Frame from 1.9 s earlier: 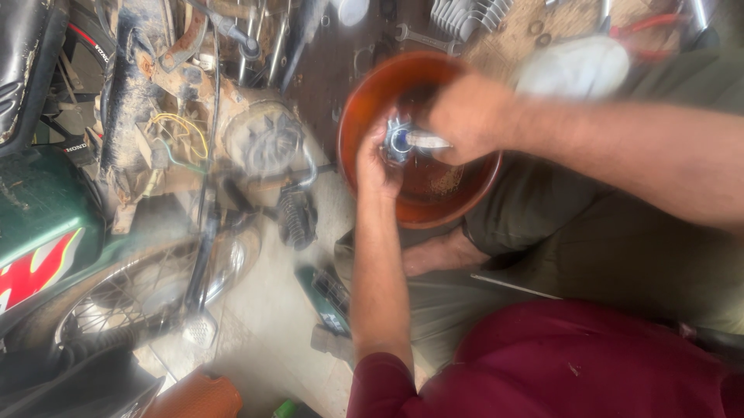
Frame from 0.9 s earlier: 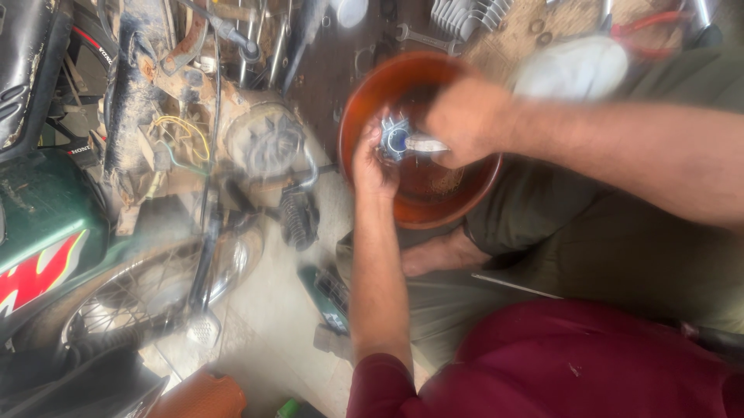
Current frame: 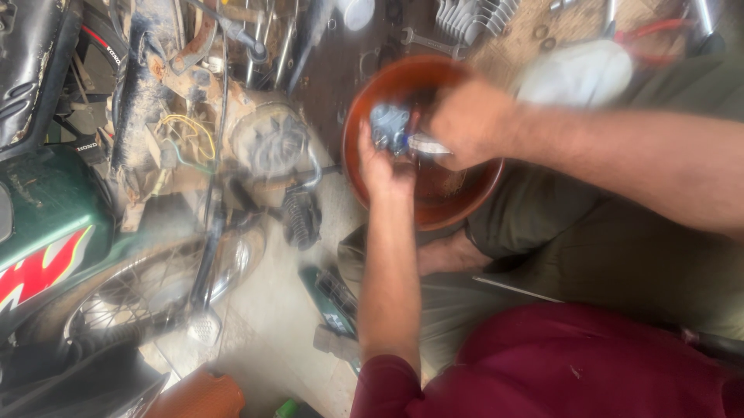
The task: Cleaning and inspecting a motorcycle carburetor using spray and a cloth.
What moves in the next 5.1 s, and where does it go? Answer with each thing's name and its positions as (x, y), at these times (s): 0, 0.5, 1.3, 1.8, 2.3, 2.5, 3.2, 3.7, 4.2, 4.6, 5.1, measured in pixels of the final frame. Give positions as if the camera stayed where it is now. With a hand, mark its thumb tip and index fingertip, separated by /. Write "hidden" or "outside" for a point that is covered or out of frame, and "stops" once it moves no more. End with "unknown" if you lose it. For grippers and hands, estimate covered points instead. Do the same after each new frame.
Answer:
silver metal carburetor: (389, 128) (397, 128) (399, 130) (399, 130) (404, 137) (406, 135) (399, 140) (397, 136) (396, 133) (391, 130) (394, 125)
left hand: (361, 122)/(377, 108) (368, 123)/(382, 116) (372, 122)/(386, 115) (373, 121)/(386, 116) (385, 115)/(397, 125) (388, 113)/(401, 119) (383, 123)/(396, 127) (376, 122)/(395, 122) (374, 122)/(393, 116) (371, 125)/(385, 117) (368, 117)/(387, 110)
right hand: (447, 161)/(460, 130) (444, 159)/(449, 124) (445, 156)/(450, 124) (446, 159)/(457, 125) (454, 168)/(466, 137) (456, 168)/(468, 139) (450, 165)/(464, 129) (444, 165)/(428, 110) (451, 164)/(461, 130) (453, 154)/(464, 124) (456, 153)/(451, 120)

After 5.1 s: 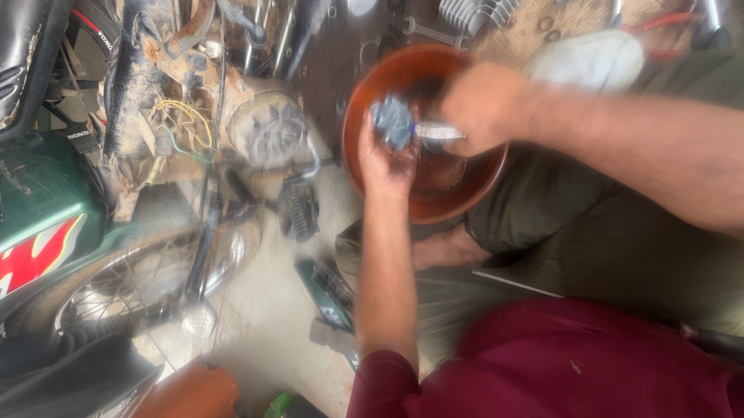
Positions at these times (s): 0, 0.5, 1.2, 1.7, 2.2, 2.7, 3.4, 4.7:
left hand: (366, 112)/(384, 105) (359, 117)/(380, 105) (371, 115)/(384, 103) (376, 114)/(386, 104) (363, 115)/(386, 106) (361, 123)/(387, 106) (353, 120)/(378, 105) (350, 122)/(386, 108)
right hand: (454, 148)/(449, 116) (449, 151)/(463, 123) (451, 150)/(446, 122) (447, 144)/(448, 120) (450, 146)/(442, 116) (451, 146)/(442, 118) (454, 152)/(443, 127) (455, 137)/(434, 109)

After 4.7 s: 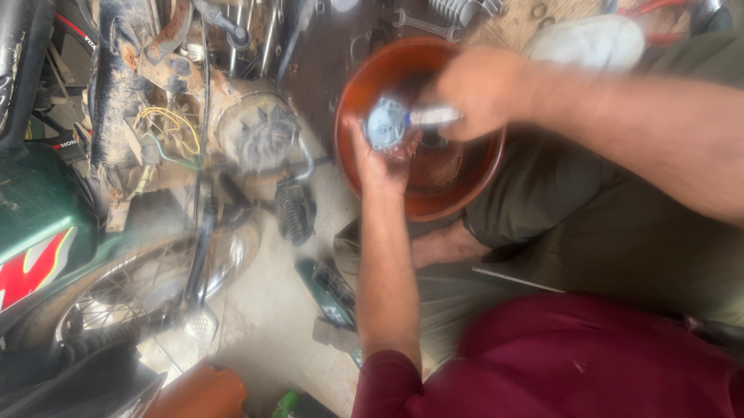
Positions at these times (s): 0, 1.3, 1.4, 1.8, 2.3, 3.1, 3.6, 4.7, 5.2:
left hand: (343, 122)/(379, 106) (365, 123)/(366, 102) (354, 125)/(368, 106) (346, 120)/(374, 107) (350, 118)/(381, 107) (355, 114)/(388, 104) (355, 115)/(389, 105) (358, 111)/(392, 103) (362, 110)/(394, 103)
right hand: (448, 133)/(426, 105) (449, 133)/(435, 102) (448, 132)/(437, 101) (444, 132)/(433, 103) (445, 131)/(439, 98) (443, 138)/(441, 109) (444, 137)/(439, 108) (445, 132)/(428, 89) (445, 132)/(426, 89)

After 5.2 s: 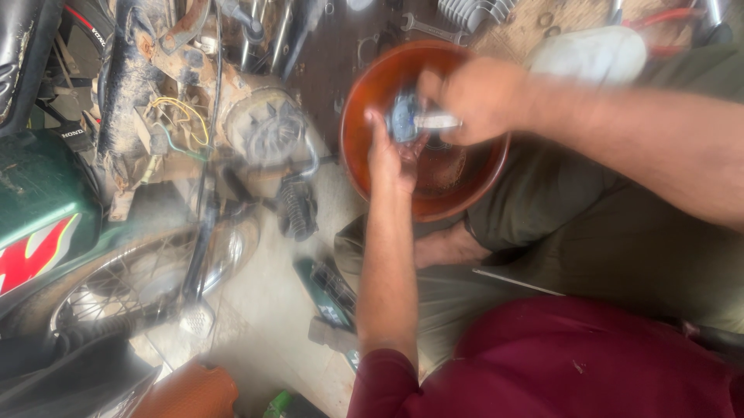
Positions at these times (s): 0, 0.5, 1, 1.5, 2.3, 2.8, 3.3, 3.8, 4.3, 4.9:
silver metal carburetor: (402, 118) (401, 119) (401, 120) (396, 118) (382, 120) (383, 127) (388, 127) (390, 129) (393, 132) (401, 134)
left hand: (367, 111)/(399, 106) (366, 112)/(397, 105) (366, 112)/(399, 108) (357, 115)/(388, 107) (347, 126)/(367, 116) (344, 131)/(376, 111) (354, 129)/(381, 114) (402, 146)/(377, 111) (421, 154)/(387, 111) (423, 154)/(403, 110)

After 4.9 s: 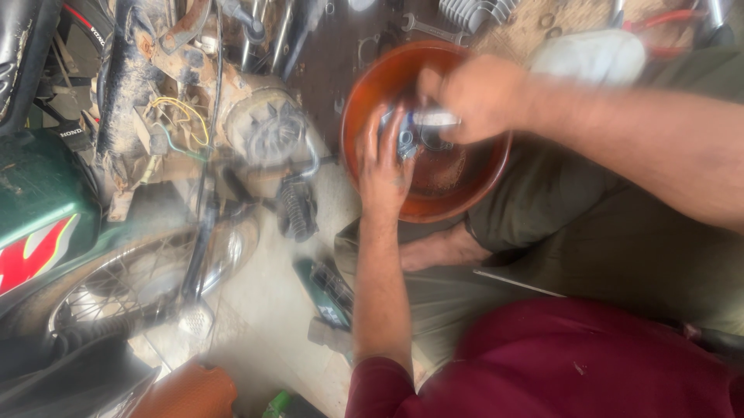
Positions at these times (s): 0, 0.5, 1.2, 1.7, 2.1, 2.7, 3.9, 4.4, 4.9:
silver metal carburetor: (400, 134) (402, 132) (397, 133) (399, 135) (405, 137) (404, 138) (391, 116) stops
left hand: (421, 154)/(401, 110) (421, 153)/(384, 110) (421, 149)/(376, 109) (419, 154)/(379, 110) (418, 159)/(387, 108) (414, 163)/(391, 106) (353, 125)/(386, 104) (381, 121)/(387, 101) (381, 123)/(381, 101)
right hand: (451, 131)/(438, 84) (453, 135)/(430, 84) (453, 135)/(430, 81) (453, 137)/(426, 82) (459, 132)/(417, 82) (453, 131)/(423, 90) (458, 137)/(411, 90) (454, 141)/(409, 98) (454, 142)/(418, 104)

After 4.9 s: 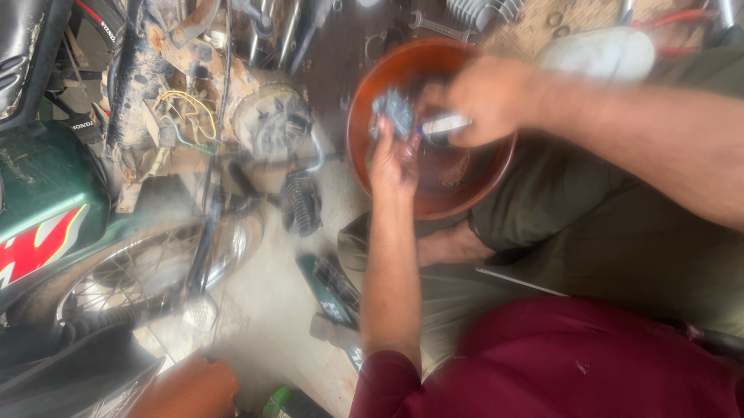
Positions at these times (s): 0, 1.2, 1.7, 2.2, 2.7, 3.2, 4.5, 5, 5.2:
left hand: (385, 120)/(385, 98) (360, 119)/(396, 102) (356, 122)/(394, 106) (358, 122)/(396, 104) (358, 123)/(407, 104) (353, 123)/(400, 100) (376, 116)/(389, 97) (383, 117)/(388, 106) (379, 113)/(388, 104)
right hand: (458, 140)/(422, 102) (459, 133)/(419, 94) (457, 126)/(419, 83) (456, 131)/(418, 79) (451, 133)/(406, 77) (453, 137)/(404, 87) (458, 131)/(412, 81) (451, 132)/(411, 86) (454, 136)/(416, 93)

